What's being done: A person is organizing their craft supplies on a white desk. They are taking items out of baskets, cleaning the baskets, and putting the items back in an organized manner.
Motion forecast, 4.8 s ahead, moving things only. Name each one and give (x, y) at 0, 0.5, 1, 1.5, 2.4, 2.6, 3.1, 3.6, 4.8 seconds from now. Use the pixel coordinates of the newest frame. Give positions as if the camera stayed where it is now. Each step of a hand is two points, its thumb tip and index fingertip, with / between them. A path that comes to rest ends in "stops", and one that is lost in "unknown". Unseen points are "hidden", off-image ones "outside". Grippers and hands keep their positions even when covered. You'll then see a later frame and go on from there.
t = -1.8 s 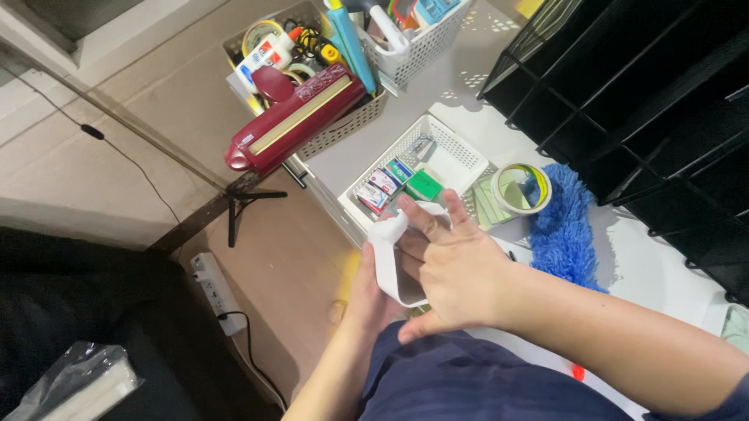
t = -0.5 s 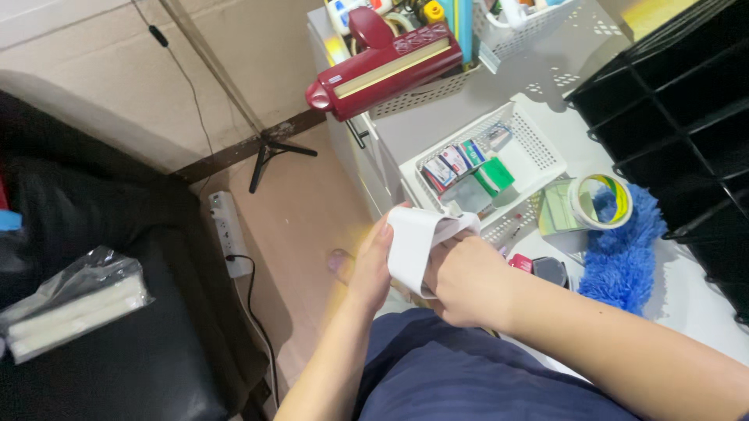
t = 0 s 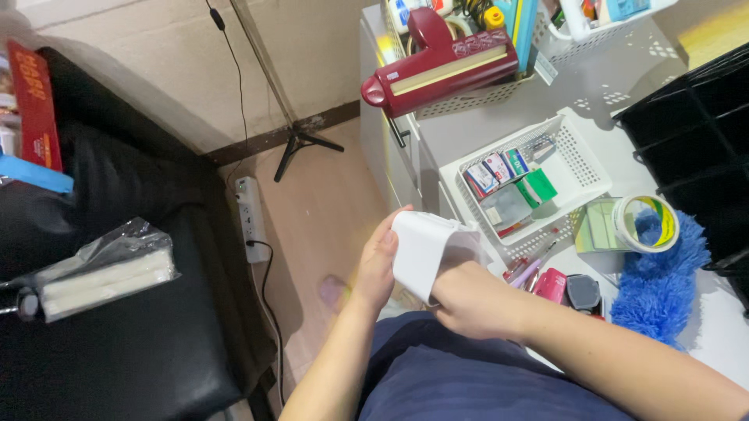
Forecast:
small white plastic hanging cup: (428, 251) (393, 244) (409, 276) (415, 285) (437, 298) (448, 303) (451, 288) (446, 293) (422, 261)
left hand: (398, 237)/(413, 215) (363, 228)/(402, 234) (375, 250)/(391, 228) (390, 283)/(410, 248) (405, 281)/(430, 263) (420, 283)/(450, 279) (412, 273)/(446, 258) (424, 267)/(474, 285) (395, 244)/(425, 263)
right hand: (425, 311)/(432, 304) (472, 246)/(494, 229) (377, 296)/(367, 282) (377, 318)/(388, 284) (424, 361)/(426, 349) (436, 360)/(436, 346) (426, 353)/(449, 347) (426, 374)/(435, 348) (384, 325)/(406, 315)

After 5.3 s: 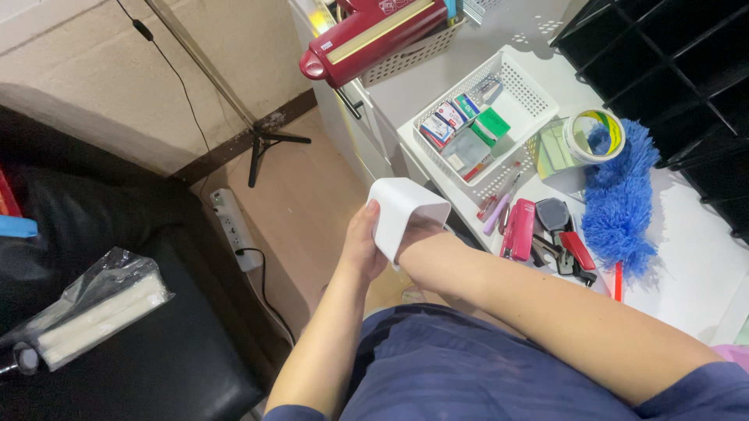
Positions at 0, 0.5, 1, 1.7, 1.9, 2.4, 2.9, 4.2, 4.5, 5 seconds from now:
small white plastic hanging cup: (404, 214) (401, 211) (393, 232) (401, 233) (399, 239) (370, 247) (376, 256) (420, 238) (403, 233) (402, 227)
left hand: (382, 205)/(394, 203) (353, 204)/(383, 190) (368, 219)/(400, 222) (368, 223)/(390, 202) (368, 227)/(397, 210) (343, 233)/(380, 218) (350, 228)/(398, 216) (384, 224)/(419, 197) (375, 216)/(400, 210) (396, 252)/(378, 205)
right hand: (400, 266)/(401, 253) (406, 267)/(404, 262) (399, 282)/(415, 268) (385, 288)/(389, 277) (378, 300)/(370, 261) (453, 235)/(456, 207) (468, 253)/(469, 238) (402, 297)/(397, 278) (391, 292)/(412, 287) (385, 274)/(375, 251)

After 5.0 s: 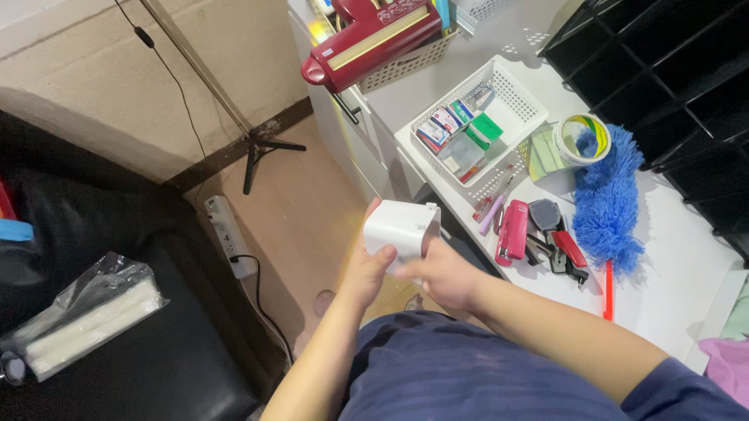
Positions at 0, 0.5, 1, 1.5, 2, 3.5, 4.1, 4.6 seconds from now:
small white plastic hanging cup: (401, 230) (401, 244) (397, 244) (394, 248) (395, 250) (416, 262) (436, 261) (470, 248)
crumpled white wipe: hidden hidden hidden hidden hidden (622, 270) (656, 295) (656, 295)
pink cleaning cloth: (728, 363) (728, 363) (728, 363) (728, 363) (728, 363) (728, 363) (728, 363) (746, 364)
left hand: (397, 254)/(378, 210) (392, 248)/(383, 211) (384, 239)/(385, 210) (377, 231)/(375, 209) (383, 256)/(390, 218) (394, 225)/(449, 232) (422, 235)/(466, 233) (460, 217)/(497, 224)
right hand: (387, 275)/(376, 253) (400, 305)/(413, 293) (365, 302)/(388, 295) (381, 283)/(382, 267) (379, 317)/(375, 271) (654, 277)/(637, 276) (687, 307)/(695, 299) (725, 354)/(729, 380)

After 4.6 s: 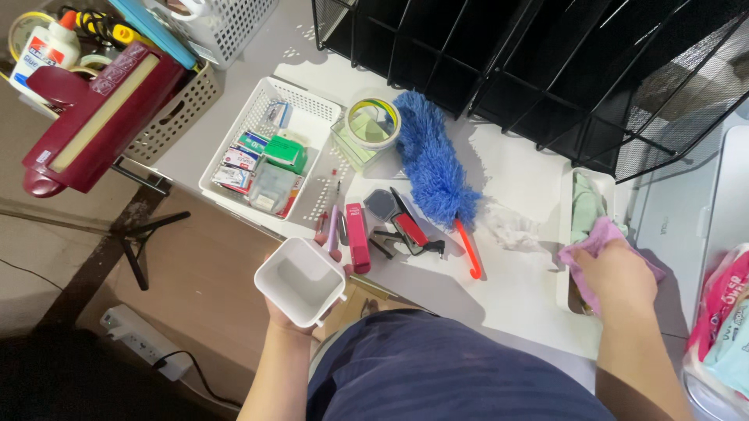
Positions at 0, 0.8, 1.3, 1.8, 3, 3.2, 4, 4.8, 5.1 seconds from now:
small white plastic hanging cup: (301, 282) (259, 289) (242, 281) (250, 295) (265, 293) (240, 295) (260, 292) (275, 287) (282, 279)
pink cleaning cloth: (603, 251) (320, 269) (294, 312) (286, 332) (299, 282) (272, 286) (284, 318) (331, 317) (328, 314)
left hand: (275, 257)/(321, 244) (216, 287)/(261, 261) (205, 294)/(239, 254) (211, 293)/(256, 267) (238, 275)/(258, 271) (212, 283)/(251, 270) (219, 290)/(266, 259) (248, 283)/(275, 247) (255, 288)/(267, 245)
right hand: (574, 258)/(587, 278) (340, 280)/(329, 270) (203, 355)/(201, 308) (260, 363)/(251, 343) (270, 360)/(276, 342) (251, 366)/(253, 363) (237, 394)/(251, 335) (276, 327)/(284, 331) (251, 323)/(243, 321)

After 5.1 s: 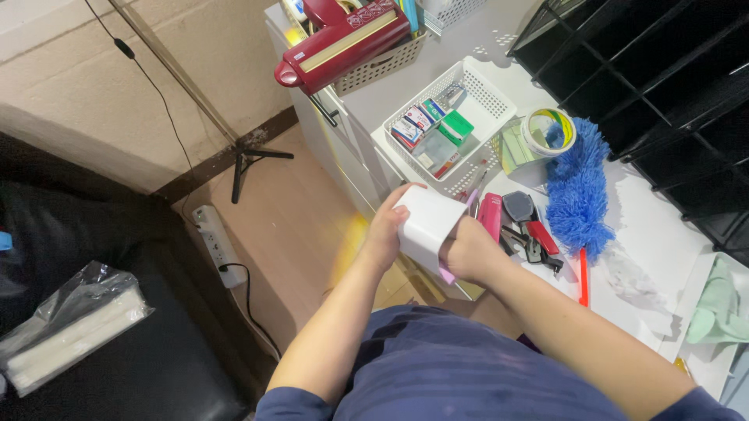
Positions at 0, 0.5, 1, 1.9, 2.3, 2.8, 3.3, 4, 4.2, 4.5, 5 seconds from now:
small white plastic hanging cup: (429, 226) (437, 238) (421, 251) (373, 263) (378, 252) (377, 244) (398, 243) (423, 246) (430, 238) (431, 238) (452, 243)
pink cleaning cloth: (447, 274) (455, 285) (453, 266) (448, 227) (423, 223) (437, 231) (439, 221) (459, 218) (467, 225) (472, 222) (490, 229)
left hand: (409, 222)/(425, 194) (417, 229)/(436, 198) (409, 228)/(417, 224) (351, 233)/(412, 223) (346, 226)/(400, 215) (340, 225)/(375, 220) (379, 212)/(413, 216) (410, 239)/(436, 209) (414, 222)/(422, 222) (420, 209)/(430, 218) (446, 222)/(445, 203)
right hand: (416, 243)/(410, 239) (442, 247)/(432, 239) (414, 281)/(421, 283) (474, 219)/(471, 196) (438, 243)/(441, 213) (467, 216)/(462, 218) (393, 267)/(392, 278) (426, 285)/(435, 292) (425, 276)/(435, 276) (431, 260)/(440, 264) (444, 264)/(458, 259)

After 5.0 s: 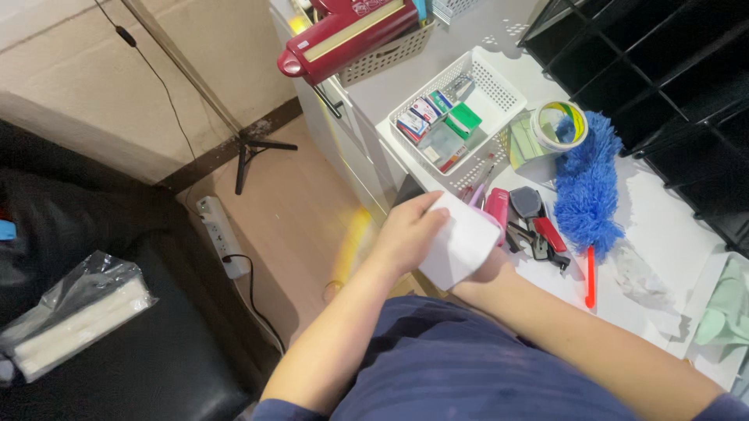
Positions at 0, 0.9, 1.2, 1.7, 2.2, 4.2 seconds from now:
small white plastic hanging cup: (458, 241) (468, 240) (453, 228) (471, 241) (484, 262) (368, 225)
pink cleaning cloth: (496, 226) (492, 217) (491, 214) (500, 211) hidden (675, 313)
blue fluffy duster with red handle: (588, 192) (588, 192) (588, 192) (588, 192) (588, 192) (536, 215)
left hand: (451, 219)/(451, 200) (448, 226)/(469, 195) (434, 197)/(441, 196) (470, 220)/(458, 203) (489, 246)/(479, 218) (320, 208)/(380, 189)
right hand: (449, 260)/(462, 255) (473, 268)/(480, 262) (468, 275)/(473, 268) (458, 275)/(461, 266) (442, 286)/(445, 274) (694, 291)/(684, 270)

